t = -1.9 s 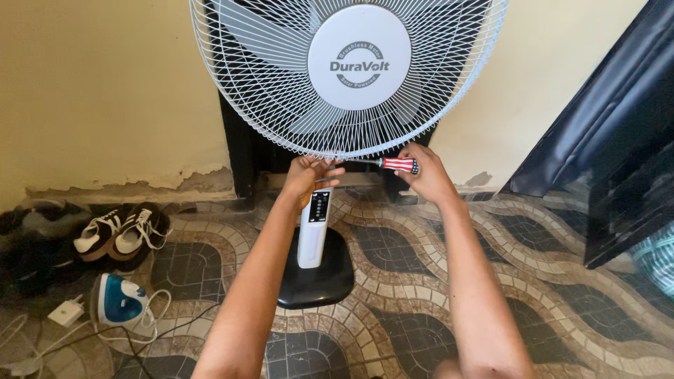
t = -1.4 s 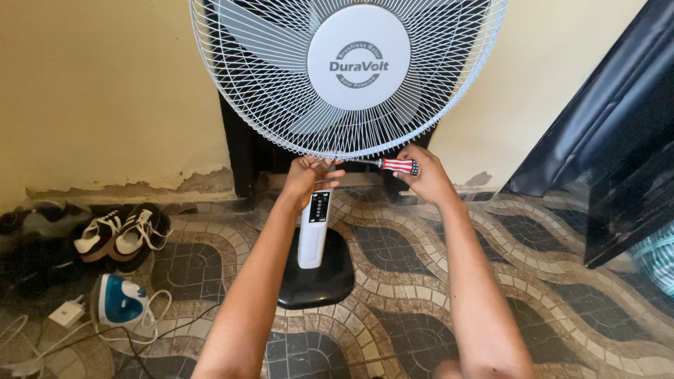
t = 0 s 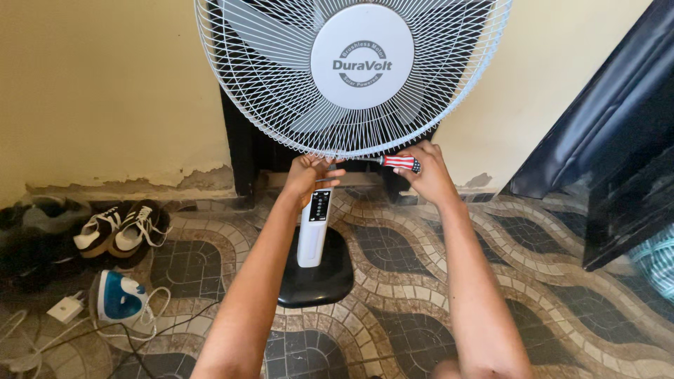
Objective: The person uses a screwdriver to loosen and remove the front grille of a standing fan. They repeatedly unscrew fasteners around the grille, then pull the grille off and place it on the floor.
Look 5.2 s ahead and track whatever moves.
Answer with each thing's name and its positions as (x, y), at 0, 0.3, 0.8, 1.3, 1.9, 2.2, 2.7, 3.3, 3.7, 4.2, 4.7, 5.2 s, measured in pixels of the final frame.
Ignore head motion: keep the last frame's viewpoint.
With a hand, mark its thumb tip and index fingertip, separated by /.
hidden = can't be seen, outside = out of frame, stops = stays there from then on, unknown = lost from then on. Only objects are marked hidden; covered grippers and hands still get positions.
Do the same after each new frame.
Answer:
right hand: (398, 171)/(403, 155) (393, 174)/(405, 160) (393, 173)/(400, 165) (396, 179)/(406, 162) (397, 179)/(405, 162) (396, 179)/(398, 166) (394, 181)/(399, 169) (398, 180)/(398, 166) stops

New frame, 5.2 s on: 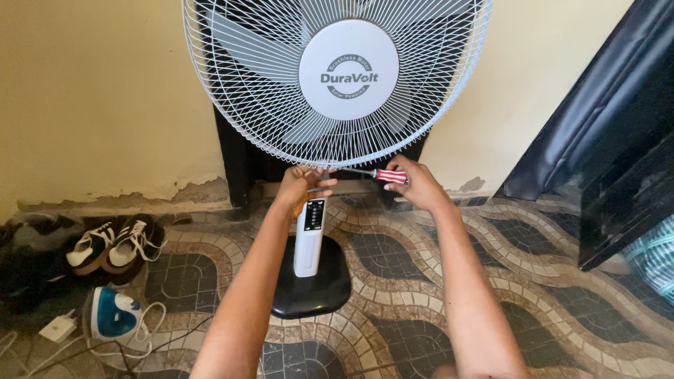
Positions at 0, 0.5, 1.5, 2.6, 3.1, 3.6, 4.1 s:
screwdriver with stars-and-stripes handle: (383, 175) (383, 174) (450, 139) (442, 130) (449, 137) (446, 137) (390, 201)
left hand: (320, 167)/(327, 170) (318, 166)/(326, 169) (231, 120)/(219, 106) (260, 105)/(217, 89) (272, 110)/(216, 81) (268, 112)/(214, 85) (305, 181)/(307, 174)
right hand: (385, 188)/(389, 170) (390, 183)/(390, 171) (429, 141)/(435, 123) (418, 130)/(425, 126) (432, 132)/(428, 124) (433, 130)/(428, 127) (393, 213)/(386, 203)

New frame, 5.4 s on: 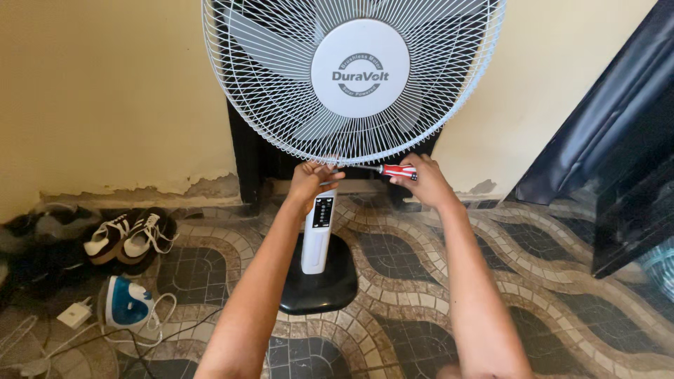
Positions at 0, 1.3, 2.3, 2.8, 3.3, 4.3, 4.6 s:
right hand: (393, 181)/(404, 166) (430, 154)/(423, 167) (429, 155)/(420, 167) (427, 160)/(416, 158) (424, 159)/(422, 151) (421, 158)/(419, 157) (419, 159)/(418, 157)

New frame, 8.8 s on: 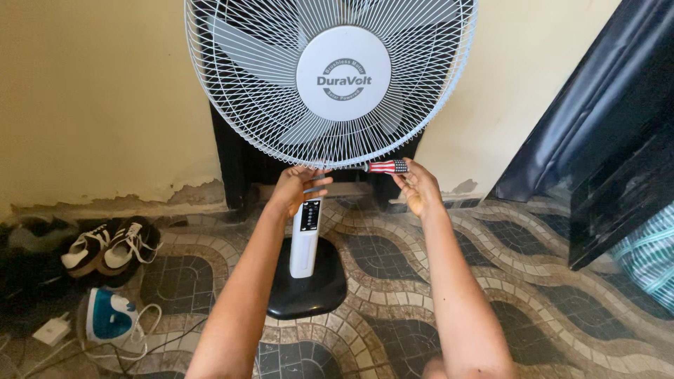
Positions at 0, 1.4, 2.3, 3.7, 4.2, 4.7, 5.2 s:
screwdriver with stars-and-stripes handle: (378, 166) (378, 166) (376, 175) (376, 184) (420, 179) (427, 134) (430, 133)
left hand: (310, 168)/(318, 170) (311, 167)/(321, 167) (311, 168)/(321, 168) (312, 167)/(319, 169) (245, 144)/(258, 138) (245, 102)/(214, 89) (246, 108)/(216, 93)
right hand: (410, 162)/(405, 161) (403, 156)/(402, 165) (395, 168)/(392, 170) (391, 190)/(384, 180) (433, 177)/(423, 175) (418, 131)/(418, 128) (411, 132)/(418, 121)

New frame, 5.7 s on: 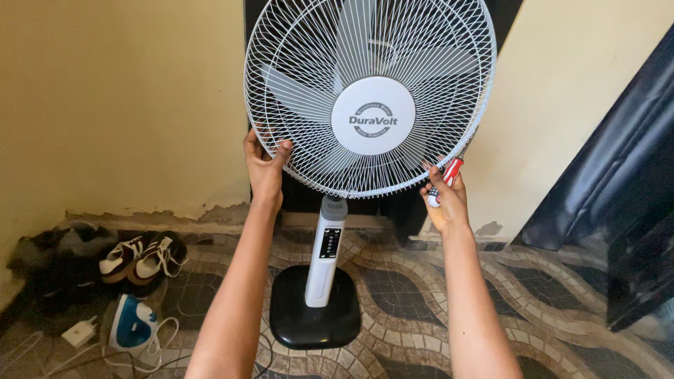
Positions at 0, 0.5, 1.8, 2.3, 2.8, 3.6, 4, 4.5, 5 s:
screwdriver with stars-and-stripes handle: (451, 172) (417, 213) (398, 211) (398, 209) (398, 208) (396, 210) (396, 211) (398, 208) (399, 206)
left hand: (289, 142)/(263, 126) (285, 176)/(283, 172) (345, 199)/(348, 204) stops
right hand: (433, 170)/(441, 159) (409, 217)/(408, 215) (402, 223)/(397, 210) (399, 222)/(416, 207) (401, 217)/(416, 202) (399, 220)/(405, 207) (399, 221)/(405, 205) (402, 220)/(411, 201) (402, 217)/(409, 202)

